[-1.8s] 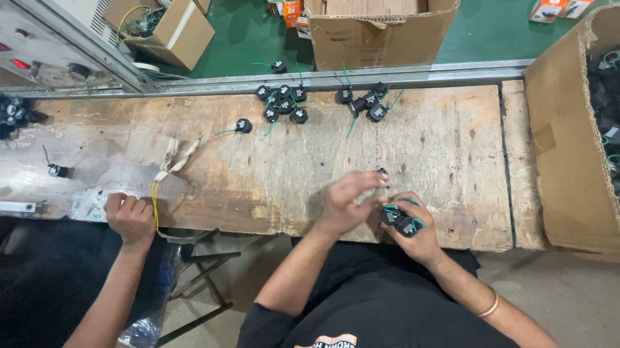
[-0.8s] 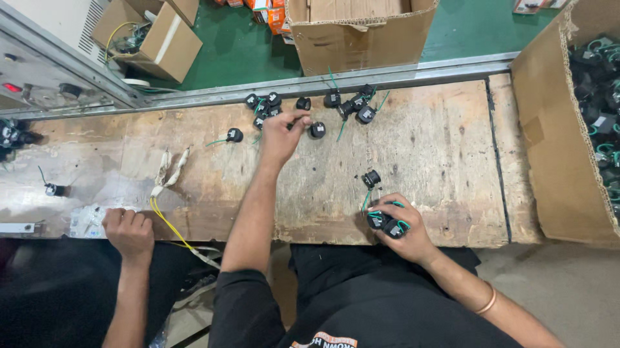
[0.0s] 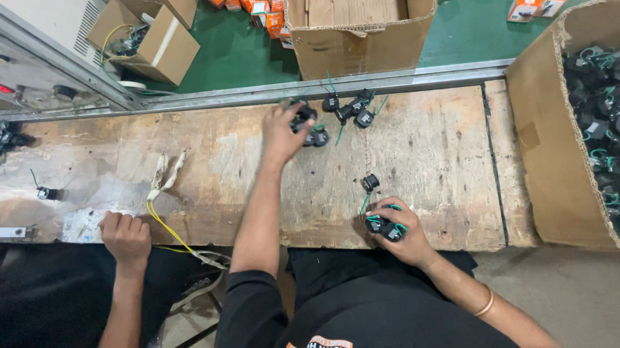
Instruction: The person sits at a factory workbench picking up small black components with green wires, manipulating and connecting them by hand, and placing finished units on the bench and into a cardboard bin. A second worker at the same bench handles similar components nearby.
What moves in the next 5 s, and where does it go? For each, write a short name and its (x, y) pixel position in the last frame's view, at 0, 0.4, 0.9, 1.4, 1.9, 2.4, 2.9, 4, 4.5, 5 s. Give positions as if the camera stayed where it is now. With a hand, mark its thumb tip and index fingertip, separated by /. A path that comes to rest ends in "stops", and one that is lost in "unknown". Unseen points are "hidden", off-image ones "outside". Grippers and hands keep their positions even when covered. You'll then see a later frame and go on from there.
bunch of black components with green wires: (385, 227) (388, 228) (420, 218) (425, 214) (428, 209) (424, 211) (421, 215) (414, 232) (419, 227) (421, 228)
black component with green wire: (320, 137) (361, 191) (361, 195) (360, 200) (360, 205) (358, 209) (358, 212) (389, 236) (397, 234) (399, 236)
black component with green wire: (289, 104) (329, 135) stops
black component with green wire: (300, 107) (337, 122) stops
black component with green wire: (308, 114) (350, 139) stops
left hand: (313, 123)/(300, 103) (315, 169)/(305, 152) (370, 204)/(364, 196) (379, 212)/(386, 204) (375, 217)/(374, 207) (337, 209)/(340, 203) (340, 218)/(348, 212) (380, 229)/(370, 224) (343, 205)/(339, 193) (344, 204)/(342, 194)
right hand: (373, 235)/(370, 215) (375, 237)/(373, 217) (406, 230)/(404, 209) (426, 223)/(420, 202) (434, 217)/(427, 198) (429, 220)/(424, 200) (425, 223)/(417, 202) (399, 246)/(397, 223) (411, 243)/(405, 219) (414, 245)/(408, 222)

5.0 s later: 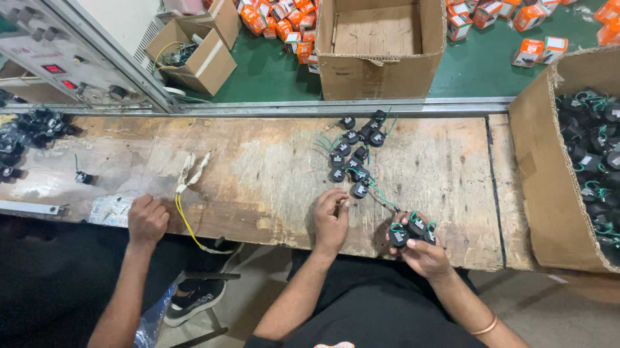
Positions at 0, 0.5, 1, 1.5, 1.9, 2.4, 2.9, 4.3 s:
bunch of black components with green wires: (418, 229) (420, 228) (411, 224) (417, 226) (415, 229) (434, 257) hidden hidden
black component with green wire: (395, 208) (395, 208) (395, 208) (395, 208) (395, 208) (395, 208) (395, 208) (373, 239)
black component with green wire: (398, 236) (399, 234) (391, 216) (397, 216) (393, 221) hidden hidden hidden
black component with green wire: (359, 189) (342, 207) (383, 239) (394, 236) (390, 242) hidden hidden hidden
black component with green wire: (360, 175) (360, 175) (360, 175) (360, 175) (360, 175) (347, 192) (336, 205) (342, 205)
left hand: (351, 203)/(350, 193) (348, 207)/(344, 196) (383, 230)/(383, 224) (381, 231)/(384, 225) (368, 224)/(360, 220) (364, 213)/(357, 183) (352, 207)/(351, 193) (367, 226)/(372, 219)
right hand: (410, 243)/(407, 223) (412, 242)/(408, 222) (400, 237)/(404, 211) (402, 238)/(409, 213) (402, 243)/(406, 218) (421, 269)/(420, 245) (583, 222)/(599, 208) (373, 250)/(371, 230)

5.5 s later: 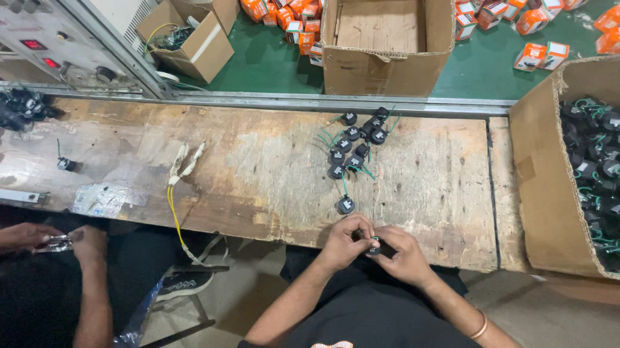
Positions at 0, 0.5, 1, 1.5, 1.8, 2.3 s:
black component with green wire: (373, 246) (384, 236) hidden hidden hidden hidden
black component with green wire: (346, 205) (342, 204) (381, 239) (375, 239) (385, 236) (387, 236)
black component with green wire: (336, 171) (336, 171) (336, 171) (336, 171) (350, 193) (375, 234)
left hand: (377, 244)/(365, 239) (353, 207)/(348, 190) (381, 226)/(379, 220) (373, 230)/(361, 225) (349, 186)/(349, 163) (370, 222)/(377, 218)
right hand: (372, 255)/(373, 235) (378, 241)/(374, 222) (375, 247)/(376, 230) (372, 245)/(373, 229) (377, 242)/(377, 222) (372, 246)/(376, 222)

